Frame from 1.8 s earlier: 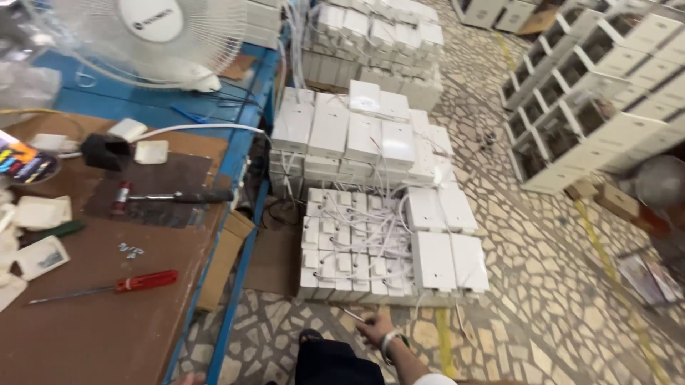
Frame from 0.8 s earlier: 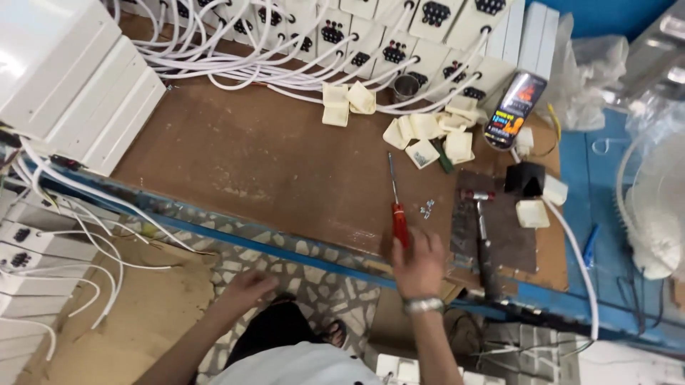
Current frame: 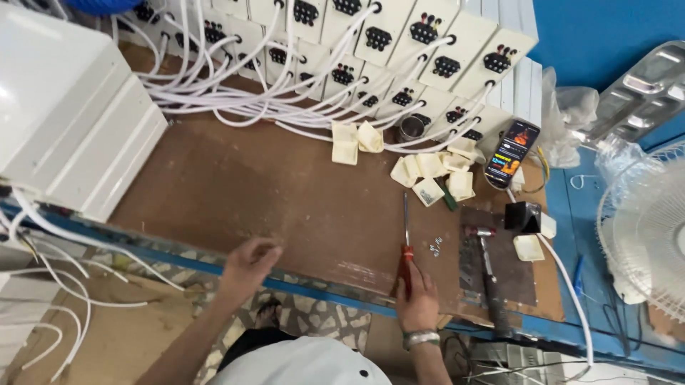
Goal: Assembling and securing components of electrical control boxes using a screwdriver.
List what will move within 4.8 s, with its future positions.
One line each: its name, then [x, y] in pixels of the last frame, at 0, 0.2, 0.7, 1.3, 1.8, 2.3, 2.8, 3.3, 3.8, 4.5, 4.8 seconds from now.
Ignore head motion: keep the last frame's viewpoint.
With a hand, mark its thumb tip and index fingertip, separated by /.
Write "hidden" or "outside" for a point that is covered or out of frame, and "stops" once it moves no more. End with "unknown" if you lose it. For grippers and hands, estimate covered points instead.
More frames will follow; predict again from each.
red-handled screwdriver: [407, 248] [387, 236] [281, 197] [386, 206] [437, 197] [432, 182] [431, 174] [442, 179] [461, 183] [446, 189] [431, 189]
left hand: [278, 252]/[276, 247] [305, 223]/[304, 219] [264, 191]/[277, 188] [309, 196]/[311, 197] [357, 187]/[351, 196] [342, 157]/[334, 146] [337, 162]/[330, 150] [337, 156]/[324, 157] [338, 174]/[324, 161] [355, 192]/[355, 193] [356, 187]/[356, 186]
right hand: [403, 281]/[411, 261] [395, 278]/[413, 263] [310, 257]/[316, 246] [364, 260]/[370, 247] [389, 251]/[394, 243] [392, 236]/[395, 237] [396, 232]/[397, 236] [397, 236]/[399, 242] [402, 235]/[407, 238] [393, 243]/[399, 245] [390, 244]/[396, 245]

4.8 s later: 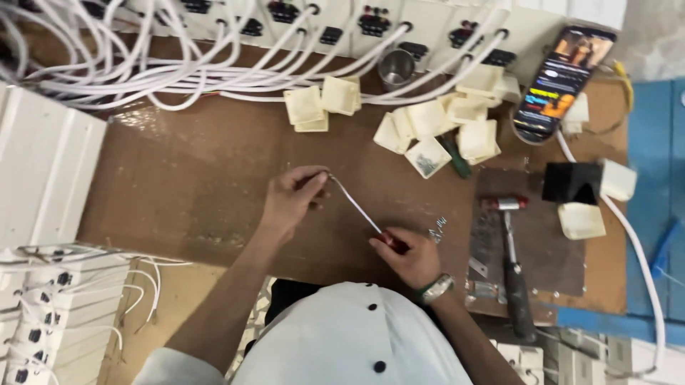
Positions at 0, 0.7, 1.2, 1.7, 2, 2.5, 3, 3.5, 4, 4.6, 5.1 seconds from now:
red-handled screwdriver: [371, 224] [370, 224] [364, 220] [365, 220] [362, 222] [357, 224] [357, 219] [352, 222] [361, 212] [347, 223] [352, 222]
left hand: [322, 178]/[326, 172] [319, 171]/[327, 174] [304, 174]/[314, 178] [301, 181]/[308, 180] [301, 182]/[308, 182] [302, 183]/[309, 183] [284, 185]/[289, 180] [285, 186]/[293, 187] [289, 191]/[298, 191] [287, 180]/[295, 178] [282, 189]/[291, 184]
right hand: [374, 242]/[386, 240] [373, 244]/[382, 237] [369, 242]/[379, 229] [370, 241]/[377, 232] [368, 244]/[376, 232] [362, 240]/[369, 230] [359, 234]/[368, 225] [354, 237]/[364, 229] [360, 229]/[374, 223] [347, 239]/[359, 229] [351, 240]/[362, 232]

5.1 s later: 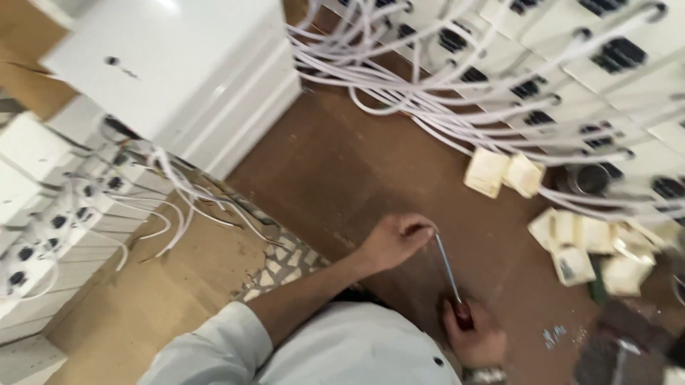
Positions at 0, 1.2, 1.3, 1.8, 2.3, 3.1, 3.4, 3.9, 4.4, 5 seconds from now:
red-handled screwdriver: [455, 289] [461, 292] [480, 295] [491, 281] [485, 281] [474, 279] [470, 272] [468, 272] [478, 282] [473, 282]
white control box with cable: [166, 59] [166, 59] [166, 59] [166, 59] [175, 55] [192, 52] [193, 42] [312, 147] [428, 218] [465, 225]
left hand: [429, 233]/[434, 232] [424, 243]/[423, 234] [415, 235]/[413, 223] [89, 93]/[101, 102] [139, 97]/[132, 96] [132, 78]/[155, 103] [126, 84]/[146, 86] [228, 125]/[238, 99] [423, 174]/[413, 144] [467, 175]/[430, 161]
right hand: [448, 305]/[461, 303] [455, 307]/[470, 303] [469, 305]/[483, 305] [480, 295]/[493, 299] [475, 300]/[490, 301] [465, 296]/[480, 295] [461, 286]/[475, 288] [460, 294]/[473, 290] [466, 296]/[481, 298] [462, 298]/[478, 295]

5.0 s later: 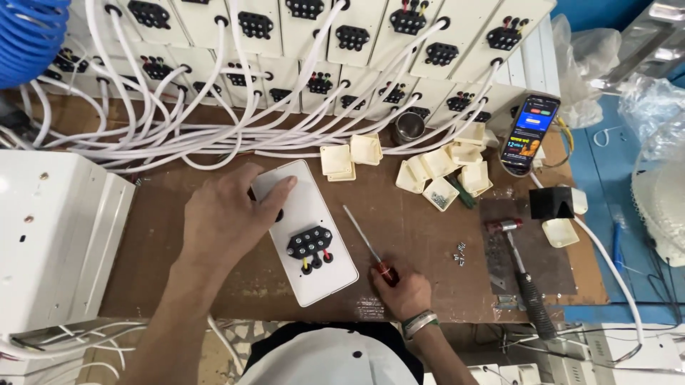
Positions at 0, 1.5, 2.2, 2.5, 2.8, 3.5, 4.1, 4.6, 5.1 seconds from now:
red-handled screwdriver: [374, 252] [384, 254] stops
white control box with cable: [305, 235] [314, 228] stops
left hand: [291, 188]/[261, 192] [319, 172]/[304, 157] [314, 171]/[301, 157] [315, 171]/[300, 159] [317, 172]/[302, 160] [316, 172]/[300, 159] [311, 172]/[295, 160] stops
right hand: [373, 271]/[383, 260] [402, 290]/[406, 266] stops

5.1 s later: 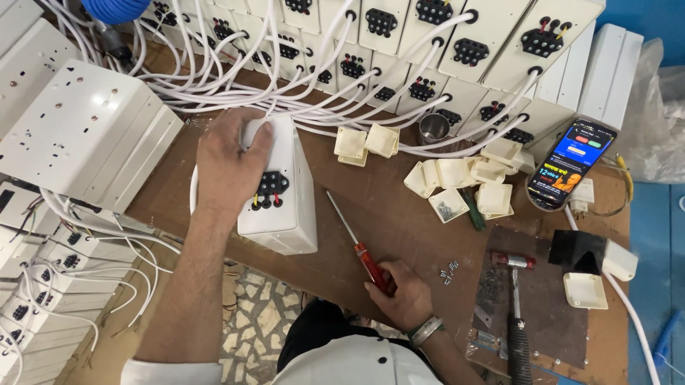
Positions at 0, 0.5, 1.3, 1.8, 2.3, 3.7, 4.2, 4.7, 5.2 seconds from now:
white control box with cable: [277, 188] [278, 188] [278, 189] [274, 187] [265, 182] [251, 171] [243, 173] [263, 171] [271, 176]
left hand: [266, 130]/[258, 119] [266, 131]/[259, 120] [265, 132]/[259, 119] [263, 130]/[255, 118] [257, 121]/[251, 115] [249, 112]/[239, 128] [244, 94]/[258, 131] [215, 183]/[219, 190] [213, 65]/[230, 68]
right hand: [368, 285]/[380, 267] [368, 286]/[380, 268] [369, 285]/[381, 268] [366, 284]/[378, 267] [359, 278]/[372, 265] [225, 204]/[253, 145] [233, 206]/[266, 144] [243, 229]/[304, 177] [251, 231]/[308, 181]

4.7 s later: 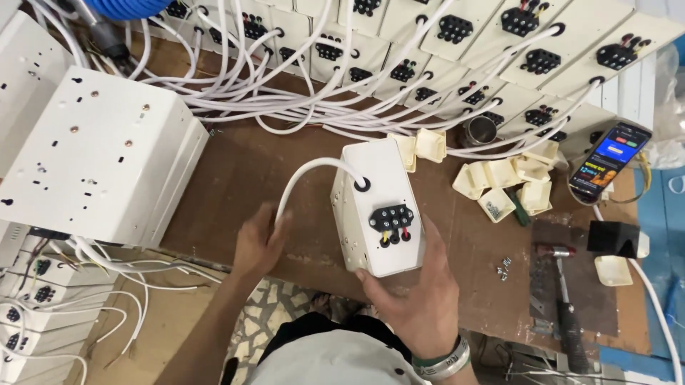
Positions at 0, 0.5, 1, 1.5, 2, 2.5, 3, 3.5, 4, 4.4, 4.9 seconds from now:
white control box with cable: [377, 209] [381, 213] [374, 209] [387, 202] [382, 187] [382, 187] [395, 190] [397, 192] [374, 195] [367, 209] [359, 213]
left hand: [284, 212]/[282, 218] [288, 87]/[297, 87] [346, 138]/[350, 131] [323, 166]/[343, 162] [338, 192]/[346, 189] [337, 193]/[348, 189] [364, 216]/[356, 195] [356, 294]/[351, 287] [393, 312]/[390, 309] [427, 312]/[426, 308] [444, 321]/[439, 316]
right hand: [360, 271]/[427, 215] [364, 271]/[427, 218] [364, 271]/[423, 216] [433, 233]/[401, 165] [437, 161]/[432, 122] [410, 145]/[408, 125] [372, 142]/[391, 132] [375, 139]/[392, 125] [350, 140]/[385, 110] [336, 203]/[342, 128] [319, 226]/[322, 140]

